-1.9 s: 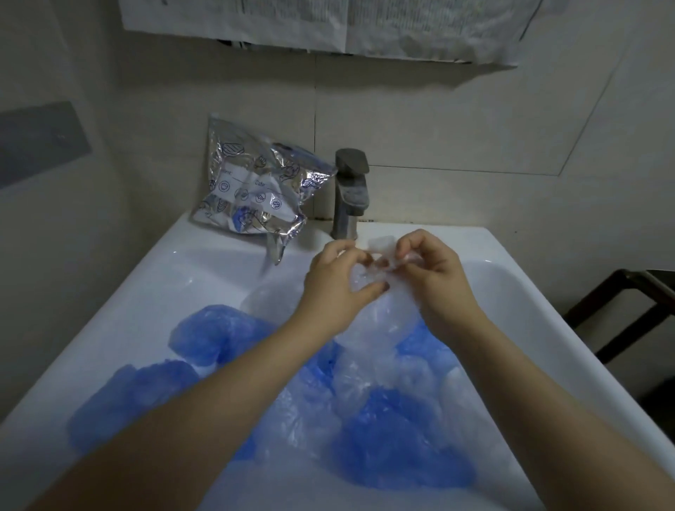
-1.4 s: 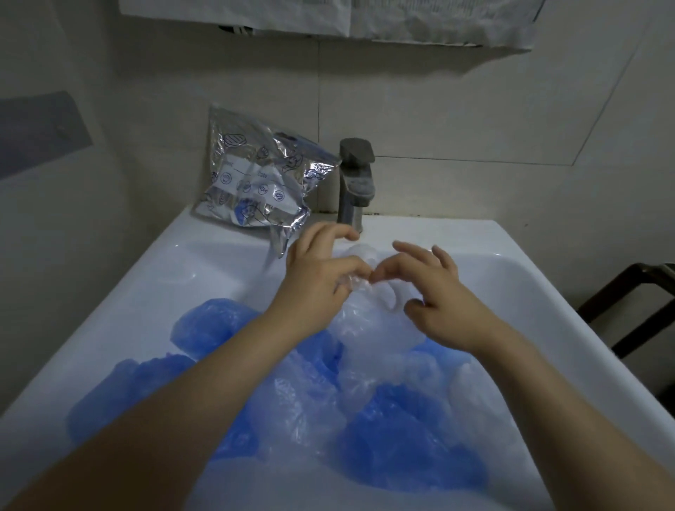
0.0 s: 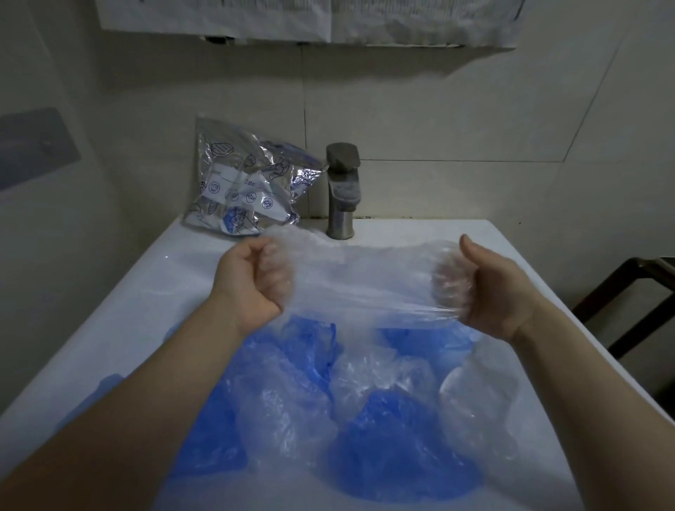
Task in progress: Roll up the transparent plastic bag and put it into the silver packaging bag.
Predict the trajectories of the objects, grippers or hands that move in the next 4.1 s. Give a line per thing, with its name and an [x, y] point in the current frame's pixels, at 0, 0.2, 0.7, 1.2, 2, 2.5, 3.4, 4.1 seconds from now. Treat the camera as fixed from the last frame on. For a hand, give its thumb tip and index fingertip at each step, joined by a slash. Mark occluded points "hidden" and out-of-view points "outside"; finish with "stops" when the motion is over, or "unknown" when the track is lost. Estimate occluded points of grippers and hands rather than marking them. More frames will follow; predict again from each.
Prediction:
transparent plastic bag: [364, 279] [372, 265] [411, 233] [379, 259] [376, 220] [374, 222] [370, 227] [365, 317]
left hand: [284, 240]/[268, 256] [280, 223]/[310, 223] [310, 249]/[314, 234] [363, 284]/[369, 278] [353, 280]/[358, 281] [332, 281]/[348, 269] [339, 273]/[350, 266] [349, 288]/[334, 283]
right hand: [468, 238]/[464, 270] [458, 230]/[433, 231] [483, 208]/[477, 194] [336, 356]/[310, 315] [395, 273]/[391, 264] [407, 276]/[387, 257] [400, 270]/[392, 258] [395, 285]/[395, 286]

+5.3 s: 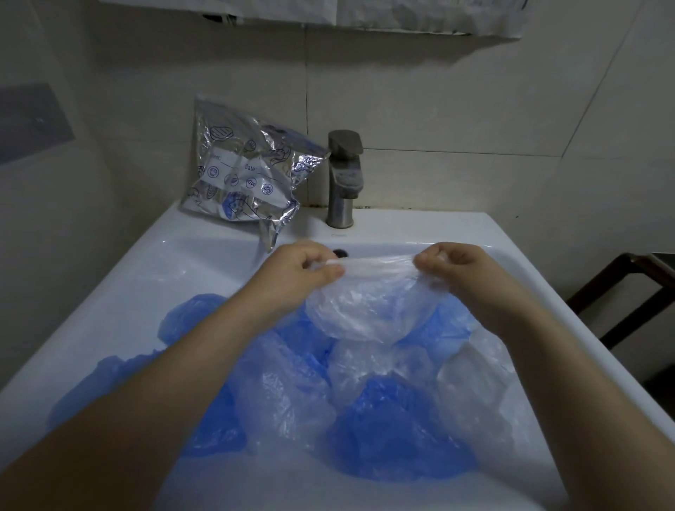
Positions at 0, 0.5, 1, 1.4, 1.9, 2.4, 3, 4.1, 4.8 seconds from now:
transparent plastic bag: [374, 297] [366, 302] [371, 284] [367, 282] [368, 282] [369, 278] [372, 270] [376, 271] [382, 271]
left hand: [342, 265]/[343, 268] [340, 260]/[352, 269] [348, 276]/[359, 255] [342, 263]/[345, 264] [346, 280]/[349, 265] [341, 276]/[356, 250] [344, 261]/[353, 241] [351, 278]/[361, 250] [337, 282]/[345, 286]
right hand: [413, 258]/[415, 270] [406, 263]/[394, 274] [410, 259]/[397, 259] [416, 257]/[406, 253] [394, 273]/[399, 269] [405, 270]/[398, 259] [421, 254]/[409, 251] [413, 260]/[408, 255] [442, 267]/[424, 265]

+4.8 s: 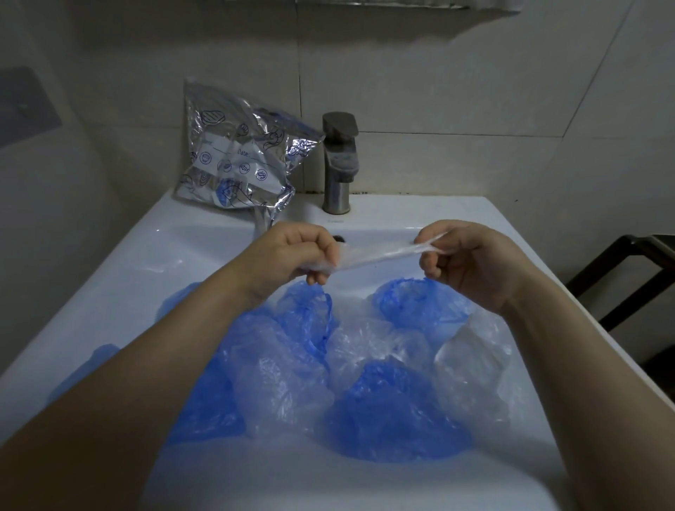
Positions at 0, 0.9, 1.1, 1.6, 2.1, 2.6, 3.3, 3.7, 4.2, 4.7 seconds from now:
transparent plastic bag: [378, 254] [332, 251] [334, 252] [338, 227] [342, 240] [350, 239] [381, 272] [385, 287] stops
left hand: [332, 266]/[340, 270] [303, 222]/[293, 215] [310, 223]/[323, 213] [367, 244]/[328, 183] [351, 253]/[340, 200] [354, 239]/[357, 213] [376, 289]/[387, 253] [373, 301]/[389, 273] [369, 302]/[381, 281] [380, 305]/[393, 273]
right hand: [439, 250]/[420, 247] [372, 288]/[352, 285] [368, 277]/[355, 286] [370, 244]/[371, 261] [368, 272]/[353, 255] [359, 259]/[360, 274] [397, 245]/[405, 236] [403, 261]/[393, 254] [392, 264]/[386, 263] [391, 254]/[390, 252]

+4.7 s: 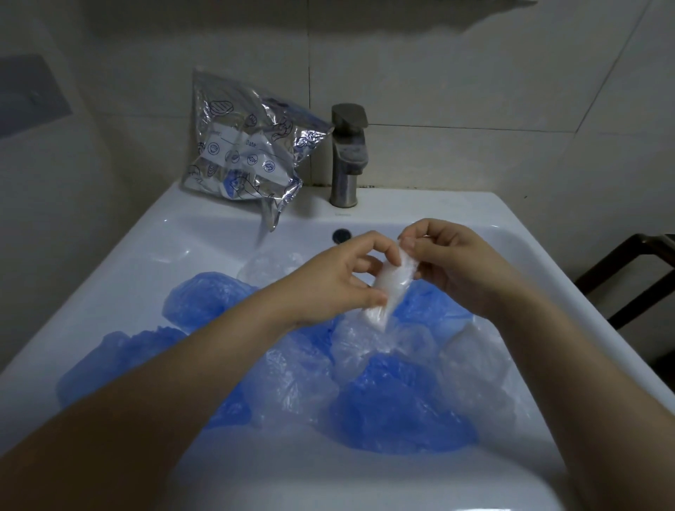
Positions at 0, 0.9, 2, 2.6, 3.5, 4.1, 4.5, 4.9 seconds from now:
transparent plastic bag: [391, 282] [363, 248] [356, 243] [372, 252] [317, 91] [274, 82] hidden hidden
left hand: [387, 298]/[401, 266] [352, 233]/[361, 223] [354, 236]/[362, 227] [384, 246]/[382, 233] [244, 109]/[264, 65] [254, 102]/[256, 99] [251, 120]/[247, 118] [246, 103]/[243, 93]
right hand: [399, 248]/[399, 245] [364, 263]/[360, 261] [368, 260]/[358, 249] [370, 250]/[380, 236] [313, 95]/[318, 108] [268, 86]/[265, 77] [277, 122]/[279, 135] [257, 72]/[251, 75]

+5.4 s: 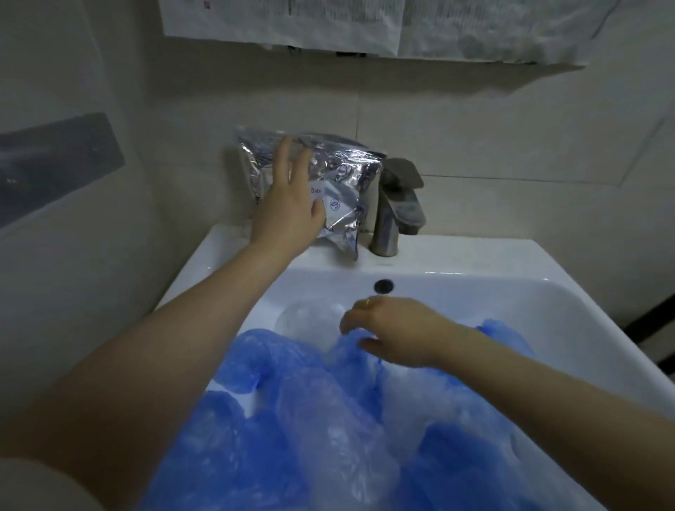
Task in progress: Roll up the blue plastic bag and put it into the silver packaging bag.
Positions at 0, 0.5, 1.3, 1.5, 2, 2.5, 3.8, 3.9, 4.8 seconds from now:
blue plastic bag: [354, 369] [379, 319] [387, 320] [387, 300] [399, 317] [415, 338] [416, 310] [410, 310] [441, 292]
left hand: [318, 198]/[307, 148] [383, 234]/[376, 223] [352, 301]/[354, 289] [381, 311]/[377, 298] [387, 329]/[393, 300] [408, 348]/[407, 298] [373, 318]/[371, 310] [359, 300]/[353, 310] [349, 265]/[365, 269]
right hand: [356, 334]/[339, 320] [408, 285]/[409, 287] [407, 325]/[412, 285] [398, 330]/[389, 327] [384, 359]/[378, 325] [452, 330]/[417, 320] [485, 290]/[470, 275] [471, 293]/[460, 299] [528, 269]/[527, 280]

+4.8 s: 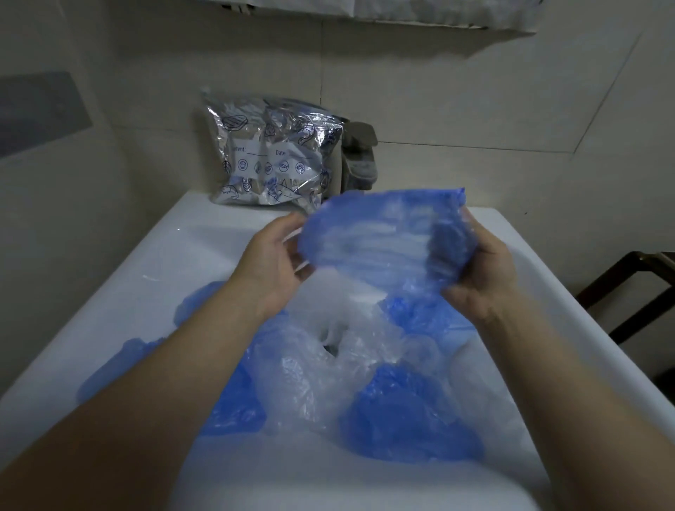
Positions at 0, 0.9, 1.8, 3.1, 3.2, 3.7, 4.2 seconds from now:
blue plastic bag: [386, 238] [356, 222] [374, 220] [364, 277] [367, 297] [375, 286] [376, 276]
left hand: [304, 215]/[317, 218] [347, 219]/[362, 201] [339, 237]/[359, 224] [338, 253]/[343, 269] [350, 264]/[339, 268] [343, 262]/[351, 241] [330, 247]/[348, 243]
right hand: [452, 207]/[452, 217] [379, 239]/[365, 256] [409, 229]/[386, 237] [412, 225]/[405, 276] [394, 257]/[402, 267] [407, 254]/[405, 257] [419, 237]/[415, 227]

